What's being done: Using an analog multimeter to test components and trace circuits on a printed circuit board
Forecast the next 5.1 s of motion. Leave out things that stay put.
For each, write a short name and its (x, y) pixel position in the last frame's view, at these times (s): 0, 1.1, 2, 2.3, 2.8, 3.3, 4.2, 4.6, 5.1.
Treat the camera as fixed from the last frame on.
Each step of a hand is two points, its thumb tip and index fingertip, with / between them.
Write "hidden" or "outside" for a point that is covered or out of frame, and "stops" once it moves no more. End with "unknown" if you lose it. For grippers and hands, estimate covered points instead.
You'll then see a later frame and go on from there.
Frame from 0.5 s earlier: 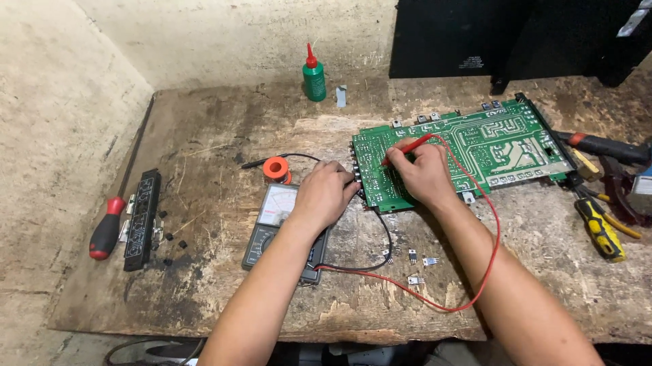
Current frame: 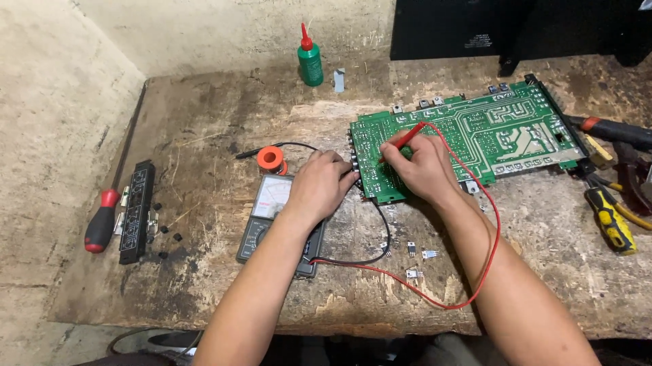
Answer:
red multimeter test probe: (404, 139) (399, 149) (403, 148) (402, 149) (396, 152) (400, 150) stops
right hand: (384, 148)/(382, 151) (377, 151)/(378, 160) (378, 155)/(378, 156) stops

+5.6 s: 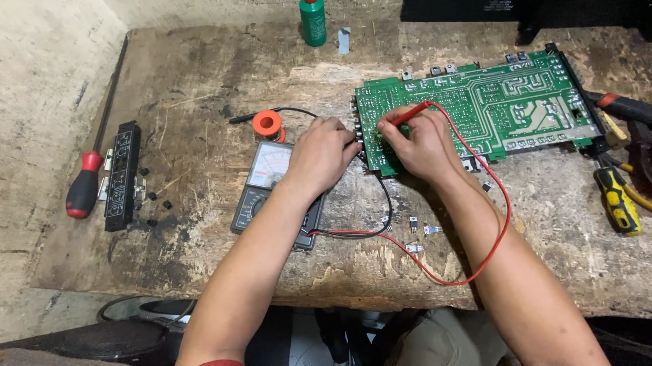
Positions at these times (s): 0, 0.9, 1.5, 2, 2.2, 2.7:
right hand: (381, 127)/(381, 126) (381, 128)/(380, 127) (382, 129)/(381, 129) (384, 128)/(380, 128) (382, 128)/(382, 127) (396, 118)/(400, 124)

